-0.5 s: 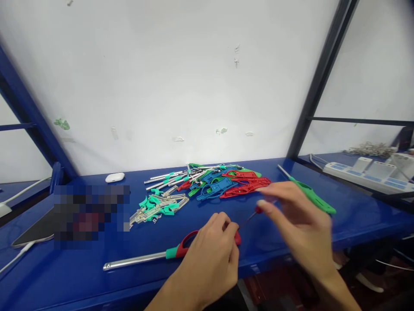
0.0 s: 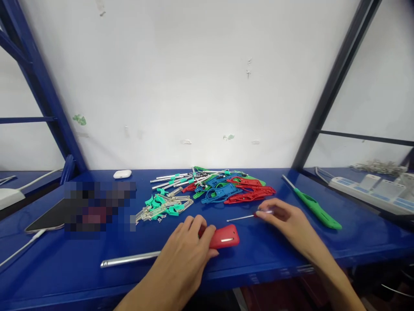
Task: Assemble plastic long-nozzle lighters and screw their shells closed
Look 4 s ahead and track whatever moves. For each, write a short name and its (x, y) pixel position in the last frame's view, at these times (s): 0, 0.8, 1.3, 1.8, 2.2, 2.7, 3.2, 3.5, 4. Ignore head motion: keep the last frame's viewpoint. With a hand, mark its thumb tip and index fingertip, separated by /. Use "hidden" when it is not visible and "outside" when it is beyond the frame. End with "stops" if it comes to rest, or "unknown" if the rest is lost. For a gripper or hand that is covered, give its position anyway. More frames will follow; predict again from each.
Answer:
small screwdriver with red and clear handle: (256, 214) (262, 220) (263, 217) (256, 233) (245, 218) (242, 220) (238, 220) (287, 216) (244, 218)
left hand: (208, 245)/(212, 234) (214, 248)/(222, 236) (215, 248)/(222, 235) (215, 248)/(221, 236) (215, 247)/(221, 236) (216, 246)/(220, 237) (215, 245)/(220, 233) (215, 246)/(220, 231) (213, 248)/(220, 237)
right hand: (257, 212)/(261, 210) (269, 208)/(263, 194) (271, 209)/(266, 194) (262, 233)/(250, 218) (237, 212)/(234, 206) (244, 214)/(239, 215) (237, 220)/(239, 214) (292, 208)/(300, 204) (250, 224)/(248, 214)

